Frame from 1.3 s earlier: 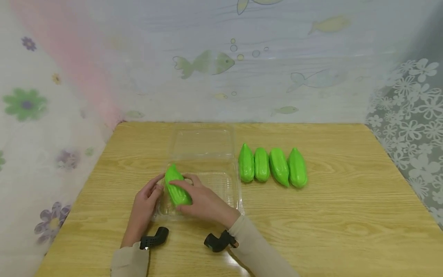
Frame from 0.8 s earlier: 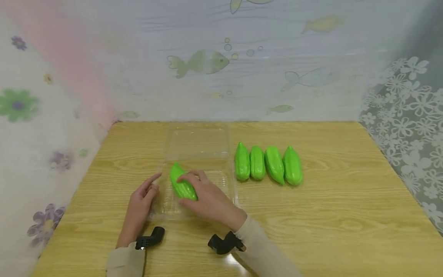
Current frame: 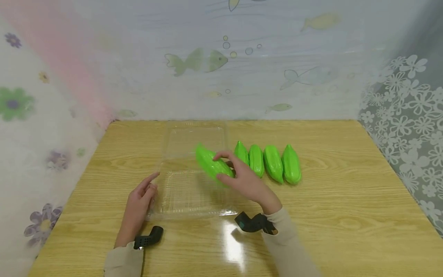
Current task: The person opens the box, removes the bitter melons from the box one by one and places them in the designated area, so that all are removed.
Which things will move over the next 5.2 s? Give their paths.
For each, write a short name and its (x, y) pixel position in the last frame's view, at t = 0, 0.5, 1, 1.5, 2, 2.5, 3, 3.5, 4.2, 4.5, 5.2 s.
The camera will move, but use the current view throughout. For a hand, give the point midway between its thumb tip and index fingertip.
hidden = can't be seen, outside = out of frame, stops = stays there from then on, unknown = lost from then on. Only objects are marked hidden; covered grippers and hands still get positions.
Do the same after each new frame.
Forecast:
green bitter melon: (214, 165) (241, 151) (262, 143) (278, 142) (288, 143) (302, 144) (305, 148) (306, 154) (304, 158) (302, 161) (303, 165)
right hand: (212, 167) (241, 153) (261, 142) (278, 139) (288, 140) (301, 142) (304, 146) (305, 150) stops

